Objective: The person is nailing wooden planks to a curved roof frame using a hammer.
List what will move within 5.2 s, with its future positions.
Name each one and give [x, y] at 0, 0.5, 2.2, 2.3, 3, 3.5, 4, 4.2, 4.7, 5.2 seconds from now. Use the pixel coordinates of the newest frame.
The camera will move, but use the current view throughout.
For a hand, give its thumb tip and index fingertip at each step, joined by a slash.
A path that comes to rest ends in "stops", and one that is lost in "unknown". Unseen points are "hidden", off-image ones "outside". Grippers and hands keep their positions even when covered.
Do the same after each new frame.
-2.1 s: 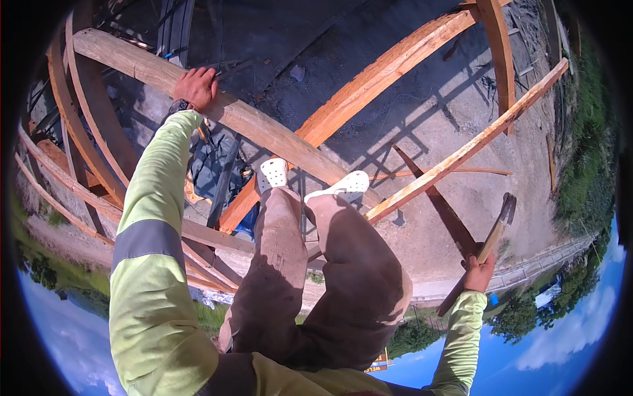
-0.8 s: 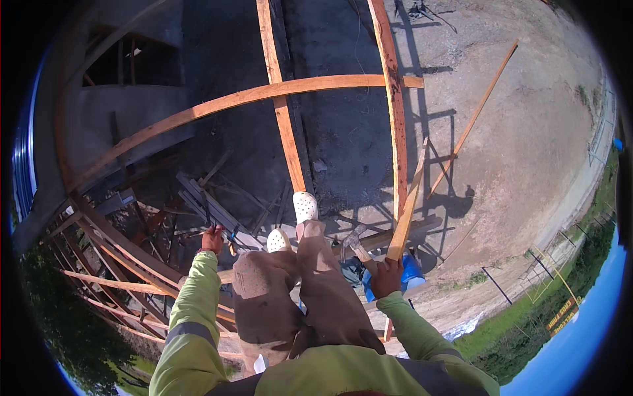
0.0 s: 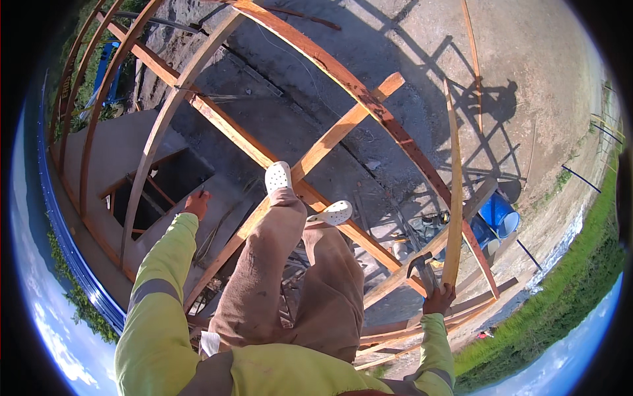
claw hammer with wooden handle: [427, 278] [421, 286] [432, 146] [430, 148] [445, 177] [475, 208] [479, 191] [419, 146] [483, 219] [488, 191]
thin light wooden strip: [456, 188] [456, 200] [407, 151] stops
left hand: [206, 194]/[207, 197] [285, 116]/[285, 121] [381, 99]/[384, 96] [382, 99]/[384, 96] [345, 69]/[353, 63] [342, 69]/[352, 63] [342, 70]/[352, 63] [346, 68]/[356, 62] [342, 70]/[352, 64] [339, 70]/[350, 63]
right hand: [430, 296]/[434, 291] [425, 299]/[430, 295] [404, 156]/[403, 144] [408, 161]/[408, 147] [425, 177]/[435, 157] [476, 229]/[485, 183] [483, 211]/[482, 169] [398, 147]/[396, 146] [477, 229]/[488, 188] [493, 214]/[491, 170]

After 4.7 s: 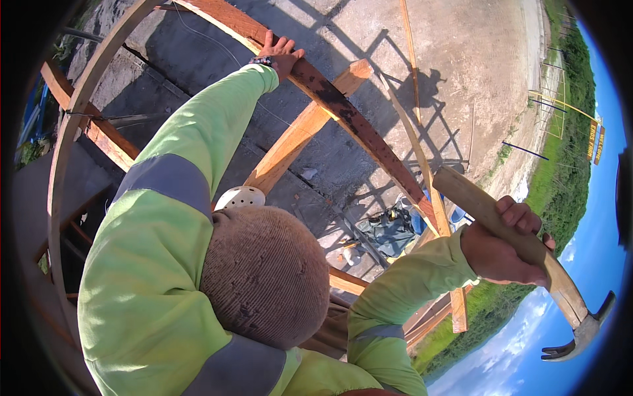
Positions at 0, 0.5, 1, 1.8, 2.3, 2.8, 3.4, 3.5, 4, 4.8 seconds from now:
claw hammer with wooden handle: [539, 257] [548, 226] [480, 160] [558, 258] [518, 180] [390, 143] [355, 151] [408, 150] [340, 147] [403, 148]
left hand: [285, 65]/[298, 56] [281, 65]/[296, 55] [285, 66]/[300, 57] [286, 64]/[301, 51] [281, 71]/[299, 53] [279, 70]/[300, 53] [275, 81]/[300, 63] [276, 72]/[300, 54] [272, 77]/[297, 54] [277, 72]/[305, 50]
right hand: [538, 273]/[536, 216] [558, 254]/[547, 198] [476, 190]/[446, 171] [562, 292]/[566, 232] [520, 205]/[484, 171] [389, 160]/[370, 168] [351, 172]/[345, 179] [406, 173]/[388, 175] [334, 165]/[335, 170] [391, 171]/[384, 170]

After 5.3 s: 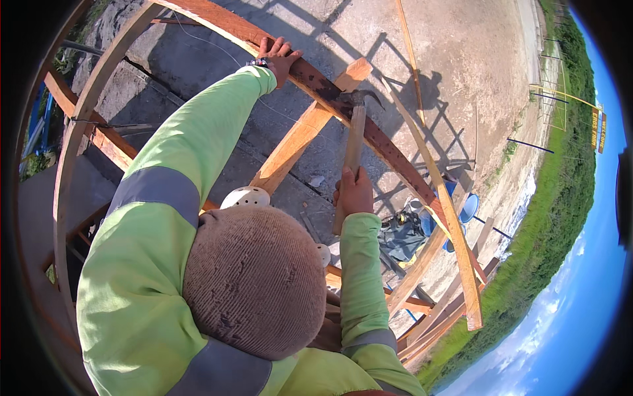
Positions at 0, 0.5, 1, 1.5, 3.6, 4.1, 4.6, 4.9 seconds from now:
claw hammer with wooden handle: [353, 148] [350, 150] [410, 125] [381, 99] hidden hidden [389, 88] [389, 100]
left hand: [270, 82]/[295, 57] [294, 84]/[321, 56] [383, 132]/[387, 113] [329, 83]/[345, 79] [362, 93]/[369, 91] [357, 95]/[369, 93] [344, 91]/[357, 89] [345, 93]/[353, 87]
right hand: [344, 172]/[344, 174] [338, 180]/[351, 175] [478, 172]/[454, 133] [418, 57]/[417, 61] unknown

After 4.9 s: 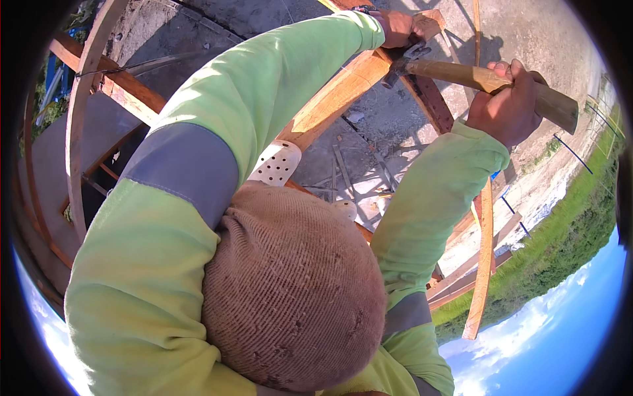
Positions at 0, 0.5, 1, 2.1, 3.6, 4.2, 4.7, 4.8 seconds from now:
claw hammer with wooden handle: [465, 75] [420, 128] [421, 44] [387, 27] [453, 145] [453, 141] [397, 149] [398, 197]
left hand: [405, 42]/[416, 38] [402, 56]/[414, 54] [209, 140]/[210, 138] [186, 203]/[187, 199] outside outside outside outside
right hand: [516, 68]/[518, 73] [447, 100]/[458, 100] [401, 48]/[416, 40] [377, 40]/[391, 40] [437, 131]/[459, 135] [439, 114]/[441, 128] [435, 161]/[435, 160] [455, 210]/[448, 202]

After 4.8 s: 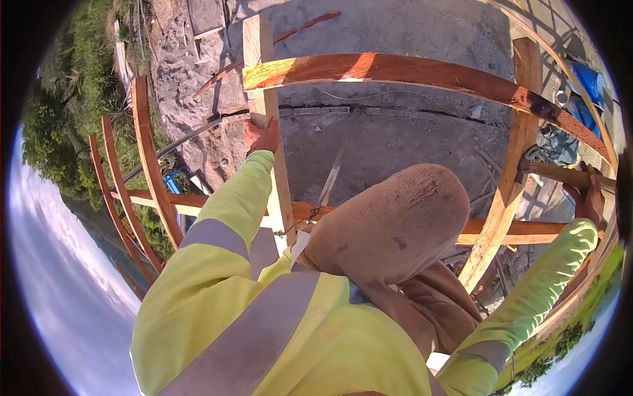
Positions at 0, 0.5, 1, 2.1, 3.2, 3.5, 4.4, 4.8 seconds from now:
claw hammer with wooden handle: [559, 174] [562, 163] [561, 169] [571, 354] [387, 69] [363, 38] [416, 61] [419, 6]
left hand: [270, 119]/[242, 121] [267, 128]/[243, 132] [273, 122]/[250, 125] [308, 95]/[284, 95] [311, 102]/[285, 97] [316, 104]/[292, 100] [301, 109]/[273, 99] [307, 116]/[284, 107]
right hand: [593, 162]/[586, 155] [600, 158]/[593, 148] [596, 179]/[589, 171] unknown

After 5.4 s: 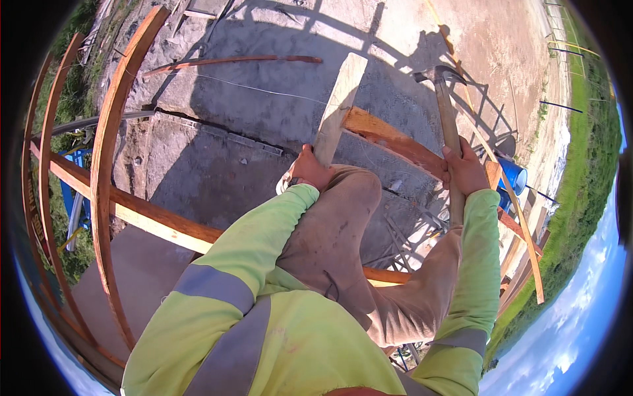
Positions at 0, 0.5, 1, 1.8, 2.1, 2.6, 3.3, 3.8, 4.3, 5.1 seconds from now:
claw hammer with wooden handle: [450, 134] [403, 159] [393, 164] [415, 174] [409, 174] [368, 160] [405, 142] [432, 178] [447, 175] [452, 171]
reddish plank with dark stains: [430, 161] [430, 161] [430, 161] [430, 161] [430, 161] [430, 161] [430, 161] [457, 179] [454, 184] [434, 173]
left hand: [329, 170]/[309, 148] [333, 167]/[310, 148] [322, 155]/[312, 143] [334, 99]/[336, 92] [340, 107]/[340, 101] [302, 123]/[302, 119] [309, 126]/[311, 124] [398, 135]/[389, 135] [394, 138]/[386, 139] [391, 137]/[384, 137]
right hand: [441, 153]/[442, 147] [401, 183]/[406, 165] [382, 193]/[387, 184] [397, 200]/[400, 193] [392, 213]/[401, 194] [398, 184]/[390, 158] [410, 174]/[416, 157] [419, 207]/[420, 201] [434, 196]/[444, 183] [431, 204]/[449, 187]

